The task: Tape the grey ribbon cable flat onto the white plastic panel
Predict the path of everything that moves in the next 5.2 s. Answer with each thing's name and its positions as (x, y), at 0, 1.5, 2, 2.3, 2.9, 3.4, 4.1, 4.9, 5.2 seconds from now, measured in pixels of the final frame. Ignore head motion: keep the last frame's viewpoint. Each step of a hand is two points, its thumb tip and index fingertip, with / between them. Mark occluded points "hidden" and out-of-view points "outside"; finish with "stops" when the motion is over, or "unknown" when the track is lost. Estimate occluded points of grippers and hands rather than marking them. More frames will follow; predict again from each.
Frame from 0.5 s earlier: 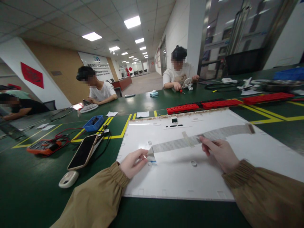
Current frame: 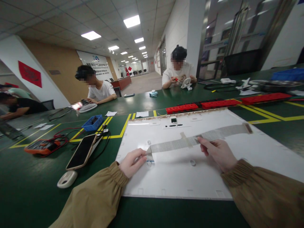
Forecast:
grey flat ribbon cable: (191, 141) (189, 147) (197, 141) (196, 143) (195, 143) (194, 148) (196, 149) (196, 152) (189, 146)
right hand: (197, 137)/(203, 151) (195, 143)/(201, 157) (195, 144)/(198, 154) (194, 145)/(196, 154) (197, 146)/(195, 154) (194, 148)/(198, 158) (197, 151)/(197, 157) (205, 140)/(202, 156) (193, 145)/(199, 155)

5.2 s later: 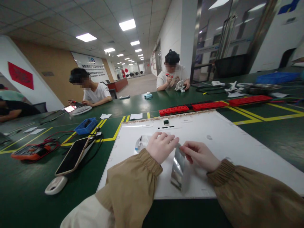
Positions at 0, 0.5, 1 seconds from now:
grey flat ribbon cable: (178, 147) (169, 149) (163, 148)
left hand: (174, 142)/(177, 140) (137, 144)/(143, 140) (129, 149)/(140, 146)
right hand: (180, 146)/(186, 156) (176, 151)/(180, 159) (167, 148)/(171, 153)

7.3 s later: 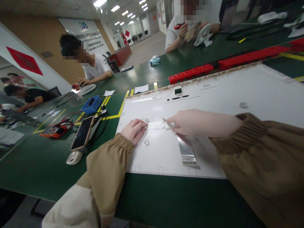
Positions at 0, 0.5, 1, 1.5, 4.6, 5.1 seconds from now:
grey flat ribbon cable: (170, 125) (163, 125) (164, 125) (175, 128) (152, 129) (140, 138)
left hand: (143, 130)/(148, 126) (144, 130)/(148, 126) (146, 128)/(149, 127) (172, 136)/(174, 124) (130, 128)/(133, 126) (132, 128)/(132, 127)
right hand: (177, 127)/(174, 128) (163, 136)/(167, 125) (165, 125)/(168, 122) (174, 122)/(166, 123) (157, 131)/(163, 130) (143, 156)/(160, 158)

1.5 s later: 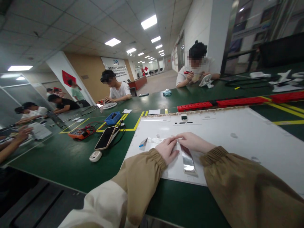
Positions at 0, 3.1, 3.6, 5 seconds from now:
grey flat ribbon cable: (180, 145) (161, 144) (151, 149) (185, 152)
left hand: (177, 151)/(179, 142) (143, 141)/(145, 139) (143, 141)/(143, 140) (155, 149)/(161, 138)
right hand: (179, 140)/(173, 141) (166, 145)/(170, 145) (155, 157)/(167, 162) (159, 154)/(155, 147)

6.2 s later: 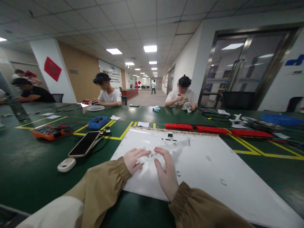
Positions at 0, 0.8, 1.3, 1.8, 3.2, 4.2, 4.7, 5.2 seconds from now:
grey flat ribbon cable: (169, 148) (166, 152) (165, 151) (161, 149) (143, 142) (135, 140) (134, 146) (135, 149)
left hand: (145, 162)/(150, 152) (144, 163)/(151, 157) (145, 162)/(152, 157) (146, 162)/(148, 159) (146, 162)/(151, 152) (130, 136)/(118, 132) (134, 139)/(132, 140) (136, 141)/(135, 139)
right hand: (158, 159)/(154, 152) (152, 165)/(149, 157) (150, 162)/(147, 158) (152, 161)/(149, 159) (150, 162)/(151, 154) (147, 161)/(147, 175) (139, 173)/(147, 184) (136, 186)/(147, 194)

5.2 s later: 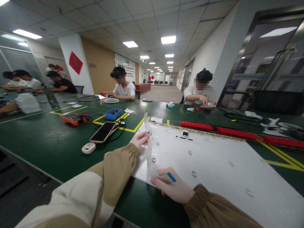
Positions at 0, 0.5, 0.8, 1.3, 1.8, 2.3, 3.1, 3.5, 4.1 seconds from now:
grey flat ribbon cable: (150, 142) (152, 143) (155, 144) (154, 145) (147, 137) (157, 148) (159, 155) (159, 158) (160, 152)
left hand: (151, 136)/(149, 133) (151, 144)/(148, 126) (153, 147)/(156, 131) (155, 145)/(157, 141) (151, 137)/(151, 139) (156, 145)/(160, 148) (164, 161)/(166, 155) (166, 166)/(167, 156) (166, 158)/(165, 151)
right hand: (151, 179)/(161, 188) (151, 175)/(164, 192) (152, 175)/(160, 192) (149, 189)/(154, 191) (160, 160)/(160, 153) (174, 150)/(171, 149) (169, 151)/(169, 151) (168, 154)/(169, 152) (166, 155)/(164, 154)

